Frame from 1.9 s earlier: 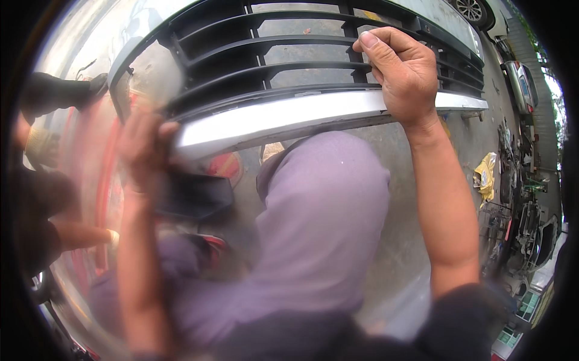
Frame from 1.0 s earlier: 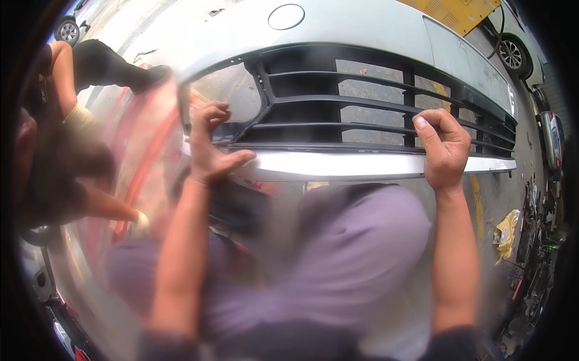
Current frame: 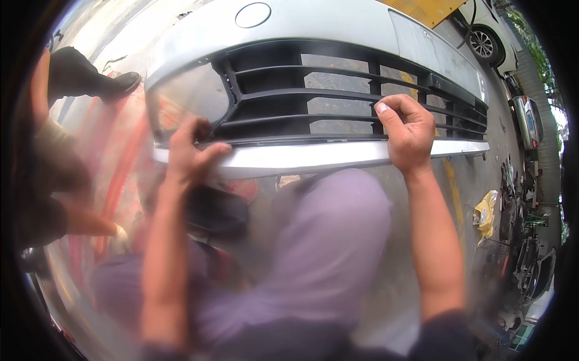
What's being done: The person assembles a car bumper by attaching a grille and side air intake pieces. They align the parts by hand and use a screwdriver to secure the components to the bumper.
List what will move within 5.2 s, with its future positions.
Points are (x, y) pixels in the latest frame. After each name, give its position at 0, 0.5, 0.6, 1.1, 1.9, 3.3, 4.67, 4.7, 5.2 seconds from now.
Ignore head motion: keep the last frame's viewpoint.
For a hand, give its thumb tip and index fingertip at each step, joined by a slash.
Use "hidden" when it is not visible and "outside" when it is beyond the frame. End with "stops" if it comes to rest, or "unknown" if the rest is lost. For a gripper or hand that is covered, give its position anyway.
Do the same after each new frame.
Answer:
white car bumper with black grille: (317, 90) (314, 90) (312, 91) (303, 90) (278, 73) (326, 79) (268, 68) (267, 68) (276, 66)
left hand: (229, 148)/(207, 130) (229, 144)/(203, 134) (230, 143)/(204, 134) (238, 147)/(207, 134) (225, 147)/(219, 119) (231, 139)/(225, 110) (230, 155)/(227, 125) stops
right hand: (380, 107)/(378, 111) (372, 120)/(370, 120) (376, 118)/(373, 119) (363, 135)/(359, 131) (308, 144)/(329, 135) (411, 97)/(410, 91) (239, 110)/(229, 92) (239, 114)/(233, 96) (240, 116)/(249, 112)

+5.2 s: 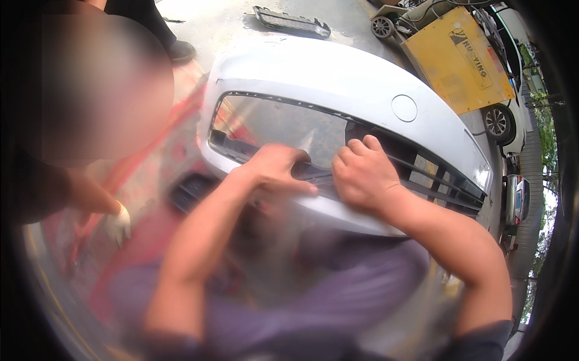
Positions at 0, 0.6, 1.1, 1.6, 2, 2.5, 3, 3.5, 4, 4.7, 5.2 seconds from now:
white car bumper with black grille: (385, 144) (382, 149) (379, 152) (372, 148) (369, 152) (379, 159) (402, 172) (403, 182) (385, 180) (391, 163) (357, 139)
left hand: (318, 189)/(304, 163) (307, 160)/(294, 167) (307, 184)/(298, 156) (305, 171)/(294, 160) (305, 167)/(295, 162) (326, 180)/(314, 160) (335, 191)/(330, 166) (316, 201)/(316, 162) (318, 183)/(316, 156) (325, 187)/(304, 163) (304, 159)/(280, 167)
right hand: (342, 174)/(349, 172) (329, 179)/(343, 189) (335, 182)/(343, 183) (363, 199)/(364, 184) (364, 201)/(369, 192) (368, 193)/(372, 183) (404, 213)/(412, 202) (392, 204)/(407, 212) (399, 200)/(409, 208) (390, 202)/(408, 210) (348, 194)/(351, 174)

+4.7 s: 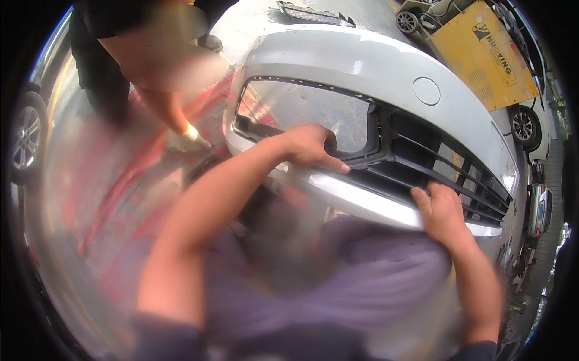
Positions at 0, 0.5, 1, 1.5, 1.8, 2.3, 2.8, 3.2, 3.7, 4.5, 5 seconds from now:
black plastic side air intake cover: (249, 200) (249, 200) (249, 200) (249, 200) (249, 200) (249, 200) (249, 200) (249, 200) (249, 200) (213, 177) (238, 190)
left hand: (345, 172)/(326, 150) (326, 143)/(302, 153) (329, 146)/(304, 158) (333, 135)/(317, 145) (378, 153)/(349, 160) (368, 173)/(346, 150) (354, 174)/(332, 144) (362, 159)/(330, 158) (317, 119)/(316, 125) (234, 160)/(213, 174) (238, 189)/(232, 206)
right hand: (412, 191)/(431, 202) (368, 178)/(371, 156) (353, 165)/(364, 167) (348, 150)/(357, 154) (462, 163)/(458, 164) (434, 203)/(438, 196) (506, 195)/(510, 184) (456, 149)/(483, 107) (424, 144)/(435, 112) (382, 184)/(385, 161) (320, 257)/(321, 249)

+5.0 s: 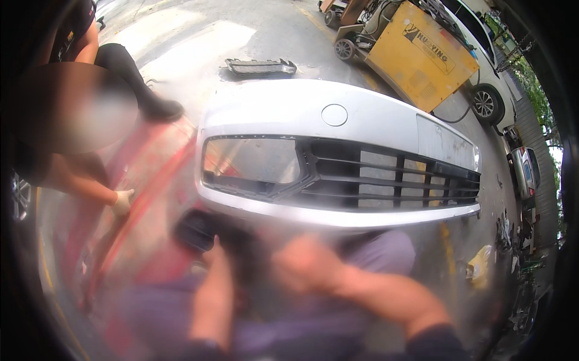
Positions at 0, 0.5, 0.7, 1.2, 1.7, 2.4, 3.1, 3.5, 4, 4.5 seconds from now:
black plastic side air intake cover: (215, 236) (158, 208) (182, 208) (258, 214) (206, 240) (203, 231) (242, 206) (247, 207) (243, 211) (259, 224)
left hand: (216, 236)/(214, 253) (147, 225)/(152, 223) (152, 216)/(161, 204) (216, 215)/(239, 203) (218, 224)/(220, 223) (199, 222)/(208, 217) (224, 225)/(226, 215) (225, 223)/(225, 214) (224, 221)/(224, 213) (233, 224)/(236, 215)
right hand: (279, 270)/(278, 263) (298, 234)/(304, 210) (293, 237)/(299, 202) (308, 264)/(309, 216) (282, 306)/(292, 273) (277, 293)/(296, 265) (277, 256)/(300, 248) (274, 260)/(304, 253) (275, 262)/(306, 261) (274, 223)/(305, 202)

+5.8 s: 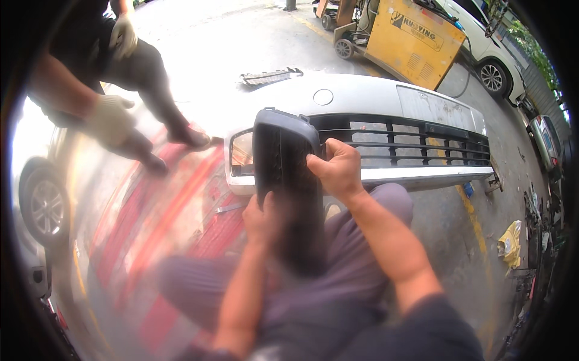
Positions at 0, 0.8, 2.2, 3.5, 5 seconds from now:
black plastic side air intake cover: (289, 185) (316, 151) (333, 151) (310, 162) (266, 175)
left hand: (271, 191)/(268, 194) (312, 211)/(285, 196) (309, 213)/(279, 221) (299, 193)/(275, 196) (237, 165)/(257, 156)
right hand: (309, 157)/(331, 164) (340, 143)/(317, 144) (357, 133)/(336, 131) (335, 147)/(322, 148) (287, 194)/(292, 176)

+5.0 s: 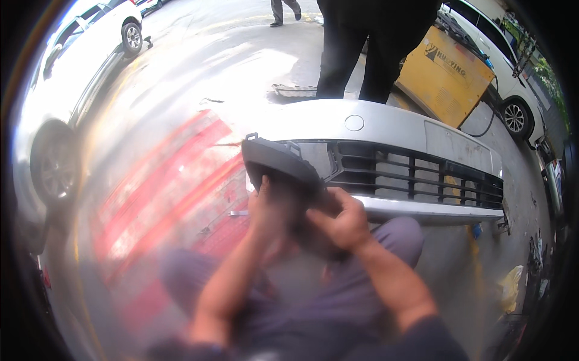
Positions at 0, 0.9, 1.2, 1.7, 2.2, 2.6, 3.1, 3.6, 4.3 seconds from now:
black plastic side air intake cover: (291, 190) (286, 178) (312, 158) (307, 162) (305, 164) (305, 164) (301, 164) (304, 161) (302, 156)
left hand: (266, 175)/(285, 170) (218, 172)/(240, 162) (280, 163)/(293, 162) (291, 172)/(297, 186) (281, 172)/(286, 192) (281, 170)/(284, 192) (272, 176)/(270, 191) (313, 189)/(311, 163) (305, 184)/(306, 161)
right hand: (309, 211)/(316, 195) (349, 180)/(353, 175) (379, 145)/(383, 142) (362, 135)/(365, 130) (364, 142)/(368, 138) (363, 136)/(368, 132) (345, 146)/(355, 134) (371, 167)/(379, 166) (372, 171)/(380, 168)

